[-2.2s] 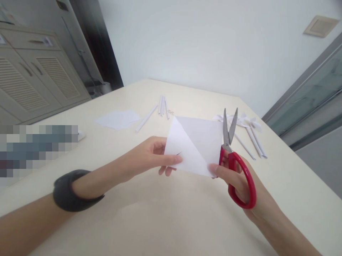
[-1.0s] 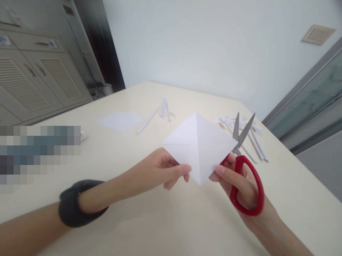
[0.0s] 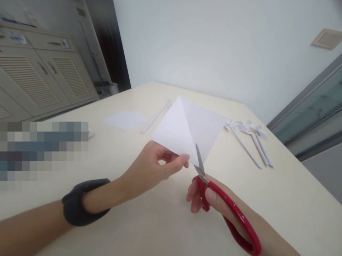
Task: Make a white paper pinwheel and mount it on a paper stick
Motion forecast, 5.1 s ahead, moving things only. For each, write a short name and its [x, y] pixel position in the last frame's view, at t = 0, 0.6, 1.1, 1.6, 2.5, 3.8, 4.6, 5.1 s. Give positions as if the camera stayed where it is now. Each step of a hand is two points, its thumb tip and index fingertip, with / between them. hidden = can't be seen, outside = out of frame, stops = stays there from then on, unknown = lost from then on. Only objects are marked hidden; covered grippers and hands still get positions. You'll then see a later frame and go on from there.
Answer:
right hand: [205, 188]/[198, 204] [209, 187]/[194, 200] [210, 188]/[194, 203] [212, 185]/[195, 203] [213, 181]/[197, 204] [200, 190]/[188, 198] [208, 180]/[191, 206] [208, 179]/[197, 208]

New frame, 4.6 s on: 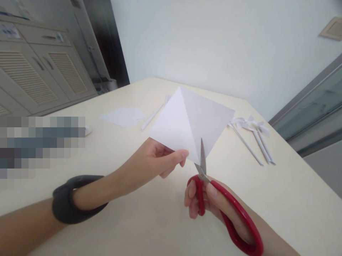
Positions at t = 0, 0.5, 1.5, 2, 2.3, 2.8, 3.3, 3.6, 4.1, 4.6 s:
creased white paper square: [190, 124] [191, 123] [191, 124] [189, 124] [189, 124] [189, 126] [190, 128] [190, 131] stops
left hand: [186, 152]/[178, 169] [186, 152]/[178, 169] [187, 153]/[178, 172] [187, 153]/[177, 172] [188, 153]/[176, 172] [186, 156]/[166, 174] [190, 158]/[171, 177] [190, 158]/[173, 176] [190, 159]/[166, 177] [191, 160]/[170, 178]
right hand: [210, 178]/[192, 204] [210, 177]/[198, 206] [203, 183]/[195, 205] [203, 180]/[194, 202] [205, 183]/[193, 206] [200, 183]/[196, 208] [209, 179]/[198, 209] [213, 178]/[198, 206] stops

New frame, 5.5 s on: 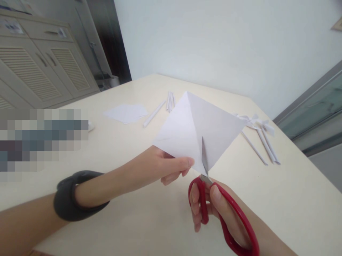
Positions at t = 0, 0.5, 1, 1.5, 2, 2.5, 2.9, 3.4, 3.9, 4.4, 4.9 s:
creased white paper square: [196, 133] [196, 134] [196, 135] [195, 133] [202, 130] [200, 131] [201, 131] [202, 132] [202, 133] [204, 134] [203, 136]
red-handled scissors: [207, 181] [207, 180] [208, 180] [208, 177] stops
left hand: [194, 161]/[169, 179] [195, 163]/[168, 180] [197, 163]/[169, 180] [196, 161]/[185, 176] [190, 153]/[178, 171] [189, 156]/[171, 175] [189, 154]/[169, 174] [190, 155]/[168, 175] [190, 157]/[170, 175] stops
right hand: [208, 181]/[198, 205] [220, 177]/[201, 202] [212, 178]/[198, 202] [211, 179]/[194, 202] [213, 176]/[203, 203] [214, 176]/[197, 197] [215, 177]/[201, 200] [214, 179]/[199, 203] [213, 179]/[198, 202] [210, 179]/[199, 201] [213, 176]/[198, 203]

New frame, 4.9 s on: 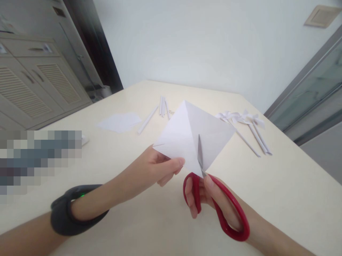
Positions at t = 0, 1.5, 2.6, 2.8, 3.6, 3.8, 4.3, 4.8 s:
creased white paper square: [193, 138] [193, 139] [195, 140] [195, 143] [197, 143] [196, 145] stops
left hand: [183, 160]/[165, 180] [185, 161]/[167, 183] [184, 164]/[166, 184] [184, 165]/[166, 185] [185, 165]/[166, 186] [186, 168]/[166, 187] [186, 166]/[167, 185] [186, 169]/[166, 188]

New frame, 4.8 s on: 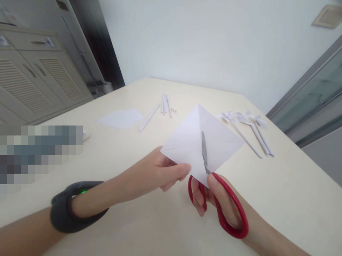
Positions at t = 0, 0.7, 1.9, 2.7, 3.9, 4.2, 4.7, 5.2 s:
creased white paper square: [201, 144] [200, 145] [197, 166] [206, 145] [177, 109] [190, 123] stops
red-handled scissors: [207, 171] [207, 170] [235, 145] [248, 146] [210, 172] [205, 174] stops
right hand: [207, 175]/[194, 193] [207, 174]/[195, 194] [221, 159]/[226, 171] [231, 156]/[241, 173] [222, 177]/[205, 204] [211, 181]/[203, 206] [211, 176]/[201, 201] [210, 176]/[199, 200]

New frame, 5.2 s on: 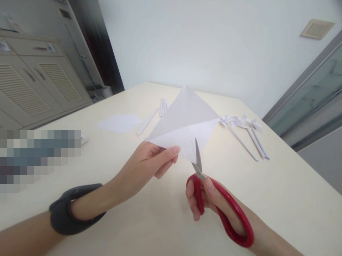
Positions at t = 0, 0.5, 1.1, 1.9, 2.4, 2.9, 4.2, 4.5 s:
right hand: [205, 179]/[195, 203] [206, 177]/[195, 203] [208, 175]/[197, 206] [190, 192]/[180, 191] [187, 197]/[176, 187] unknown

